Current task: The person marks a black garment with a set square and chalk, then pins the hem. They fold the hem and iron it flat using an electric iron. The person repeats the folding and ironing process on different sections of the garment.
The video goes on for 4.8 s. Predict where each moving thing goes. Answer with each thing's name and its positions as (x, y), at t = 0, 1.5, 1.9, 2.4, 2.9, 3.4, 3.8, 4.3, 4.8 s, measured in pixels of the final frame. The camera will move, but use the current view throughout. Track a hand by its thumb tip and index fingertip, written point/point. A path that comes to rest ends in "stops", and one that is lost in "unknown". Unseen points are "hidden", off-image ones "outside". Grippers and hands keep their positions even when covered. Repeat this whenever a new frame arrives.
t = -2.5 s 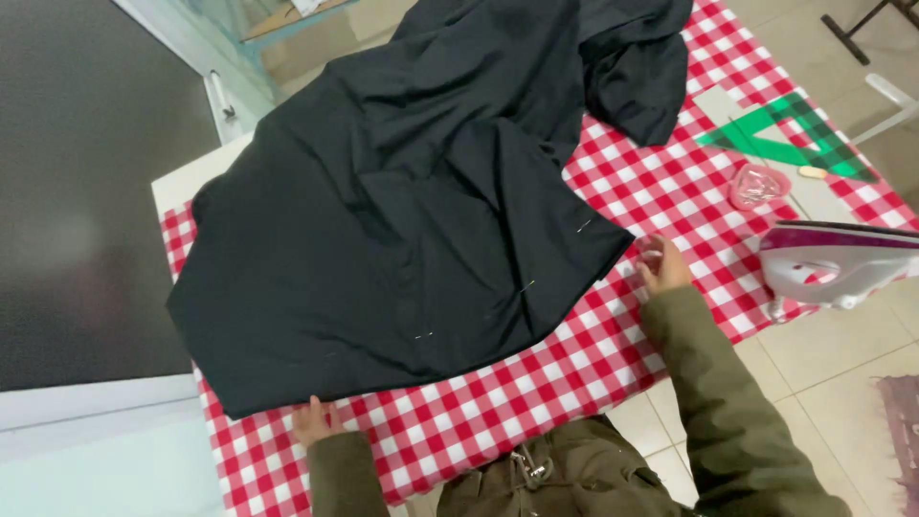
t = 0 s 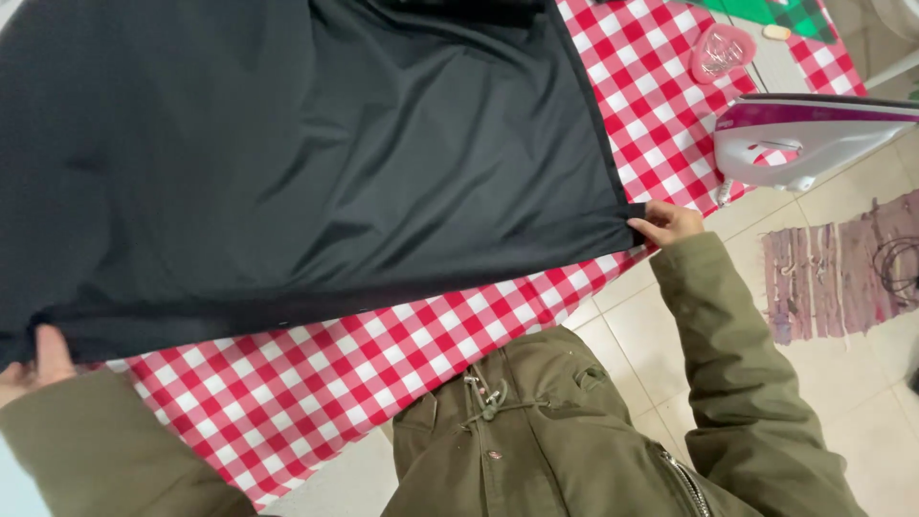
white and purple electric iron: (798, 139) (798, 139) (798, 139) (798, 139) (798, 139) (743, 142) (651, 220) (606, 254) (600, 252)
black garment: (302, 172) (325, 199) (321, 205) (318, 199) (316, 211) stops
left hand: (72, 276)/(33, 257) (584, 301)/(568, 254) (582, 297)/(568, 253) (580, 296)/(571, 252) (581, 302)/(570, 253) (579, 301)/(568, 254) (581, 297)/(559, 252) (570, 293)/(546, 255) (555, 296)/(546, 258)
right hand: (632, 223)/(638, 218) (577, 246)/(584, 218) (580, 251)/(584, 216) (581, 242)/(587, 205) (582, 224)/(593, 187) (689, 188)/(737, 162) (667, 245)/(663, 236) (609, 258)/(620, 254) (603, 256)/(613, 254)

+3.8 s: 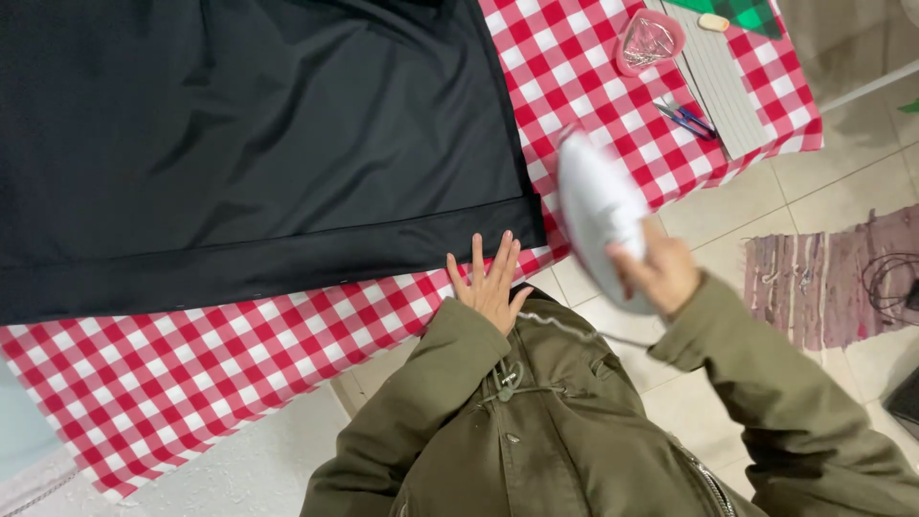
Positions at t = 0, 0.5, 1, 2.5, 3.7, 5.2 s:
white and purple electric iron: (606, 218) (546, 252) (532, 253) (515, 270) (538, 271) (505, 268)
left hand: (530, 288)/(513, 240) (520, 283)/(500, 241) (504, 284)/(499, 244) (304, 310)/(285, 304) (471, 281)/(456, 241) (489, 310)/(473, 266)
right hand: (615, 243)/(615, 235) (558, 250)/(571, 248) (552, 248)/(565, 248) (553, 275)/(565, 245) (571, 273)/(590, 249) (535, 273)/(546, 260)

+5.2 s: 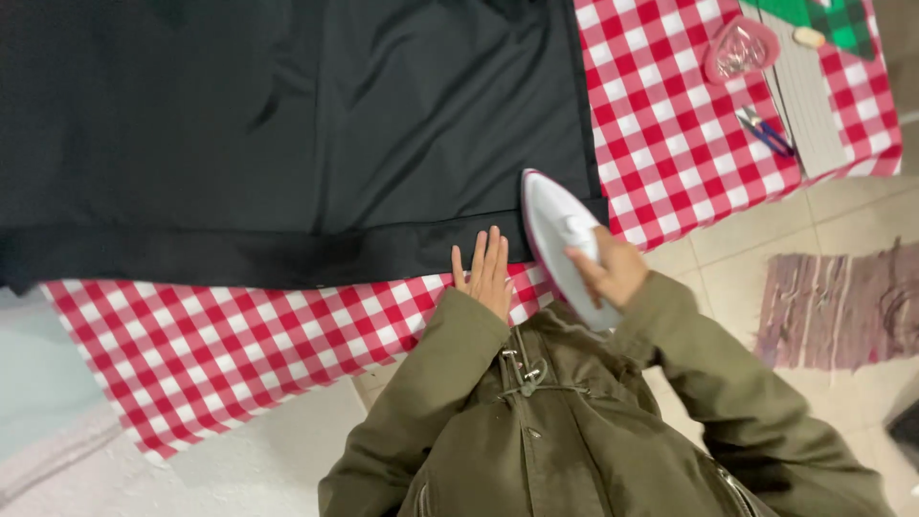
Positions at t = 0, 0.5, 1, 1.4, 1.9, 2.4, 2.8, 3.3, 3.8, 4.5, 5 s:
white and purple electric iron: (567, 243) (566, 228) (567, 236) (567, 224) (565, 224) (566, 228) (567, 233) (568, 229) (580, 220) (516, 240) (504, 243)
left hand: (513, 286)/(503, 239) (520, 289)/(521, 245) (524, 290)/(523, 246) (523, 289)/(522, 244) (523, 291)/(522, 245) (522, 291)/(522, 245) (519, 291)/(519, 245) (518, 290)/(518, 243) (515, 288)/(515, 243) (440, 270)/(442, 225) (421, 275)/(410, 229)
right hand: (571, 253)/(579, 240) (565, 233)/(576, 235) (568, 231)/(577, 237) (570, 228)/(581, 233) (570, 229)/(580, 235) (568, 230)/(579, 235) (569, 231)/(578, 236) (570, 228)/(580, 236) (584, 222)/(594, 233) (516, 241)/(534, 236) (499, 241)/(517, 243)

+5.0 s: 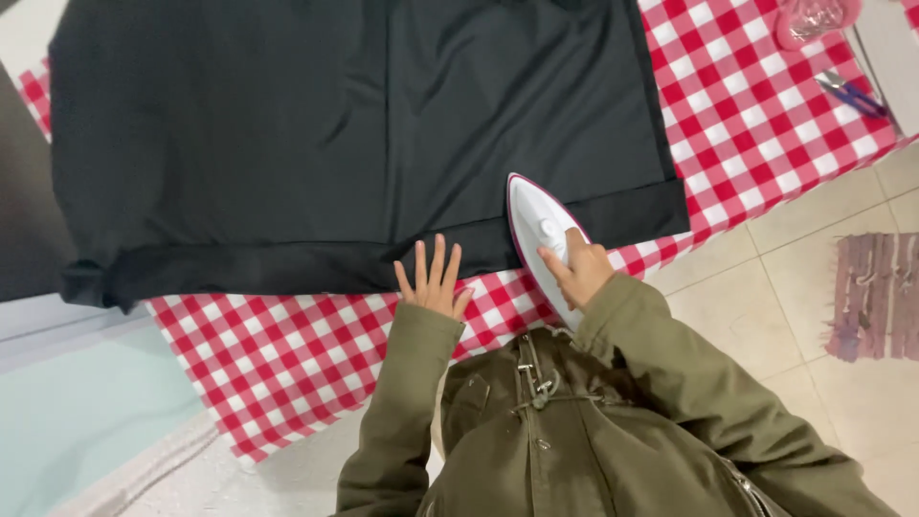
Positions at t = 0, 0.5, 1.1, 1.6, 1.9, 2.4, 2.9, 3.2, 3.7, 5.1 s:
white and purple electric iron: (547, 246) (589, 217) (568, 235) (588, 229) (568, 235) (569, 232) (580, 229) (582, 221) (592, 219) (579, 230)
left hand: (472, 285)/(455, 242) (529, 290)/(523, 239) (536, 295)/(524, 245) (533, 300)/(533, 255) (535, 301)/(531, 253) (532, 299)/(533, 255) stops
right hand: (541, 244)/(561, 243) (587, 219)/(600, 222) (566, 235)/(581, 234) (586, 231)/(597, 225) (568, 233)/(581, 238) (570, 233)/(585, 240) (578, 227)/(592, 233) (580, 220)/(594, 227) (591, 215)/(604, 227) (578, 226)/(590, 231)

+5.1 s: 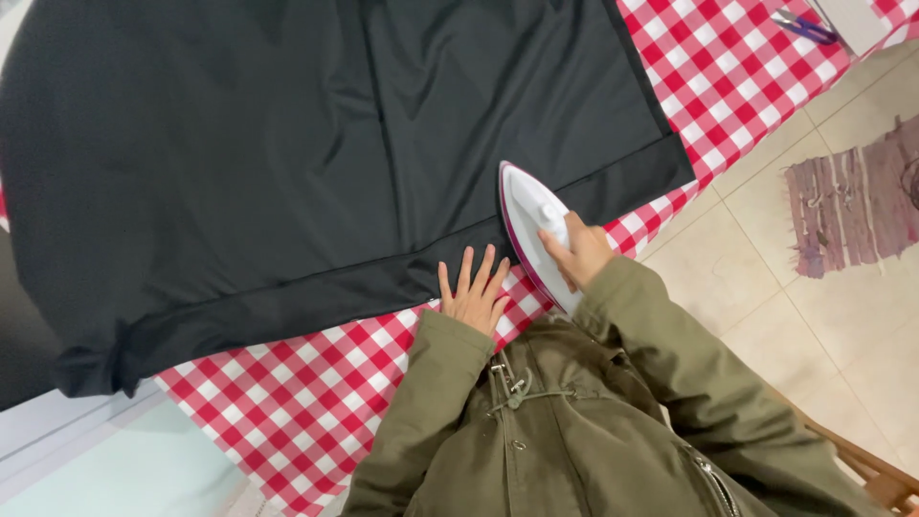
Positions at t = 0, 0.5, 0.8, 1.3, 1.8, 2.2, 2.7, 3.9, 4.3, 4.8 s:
white and purple electric iron: (540, 233) (537, 227) (537, 231) (539, 221) (540, 213) (544, 221) (539, 219) (601, 252) (605, 236) (634, 232)
left hand: (507, 301)/(506, 260) (507, 300)/(506, 260) (507, 300)/(506, 260) (508, 297)/(510, 256) (502, 288)/(507, 249) (503, 288)/(509, 249) (500, 287)/(505, 248) (552, 285)/(545, 237) (548, 287)/(541, 241) (532, 296)/(517, 249)
right hand: (538, 230)/(553, 231) (537, 227)/(552, 232) (537, 227)/(550, 227) (541, 224)/(559, 219) (539, 212)/(557, 209) (543, 217)/(559, 216) (539, 216)/(555, 212) (604, 238)/(616, 252) (609, 233)/(624, 251) (641, 230)/(654, 239)

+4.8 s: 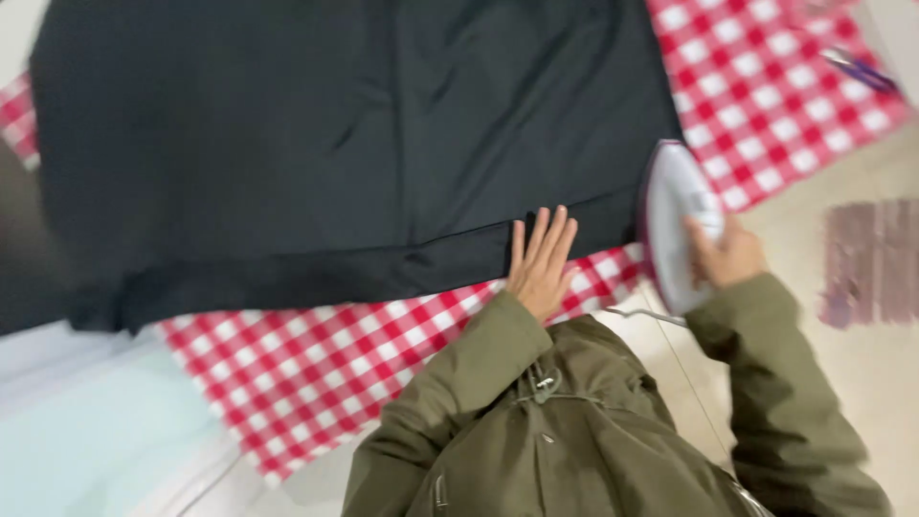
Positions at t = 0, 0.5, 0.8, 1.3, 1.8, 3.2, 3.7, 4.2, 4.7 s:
white and purple electric iron: (679, 225) (582, 242) (566, 238) (574, 239) (741, 214) (893, 103) (893, 103) hidden hidden
black garment: (356, 151) (356, 151) (399, 167) (412, 168) (396, 144) (419, 129) (350, 97) (416, 92) (396, 146)
left hand: (568, 274)/(562, 224) (225, 318)/(180, 318) (220, 308)/(174, 332) (212, 329)/(164, 350) (228, 324)/(227, 316) (205, 305)/(240, 302) outside/(39, 292) outside (138, 295)/(127, 288)
right hand: (687, 224)/(697, 236) (590, 239)/(600, 250) (569, 234)/(582, 243) (578, 235)/(592, 248) (771, 216)/(762, 220) (713, 229)/(696, 226) outside unknown

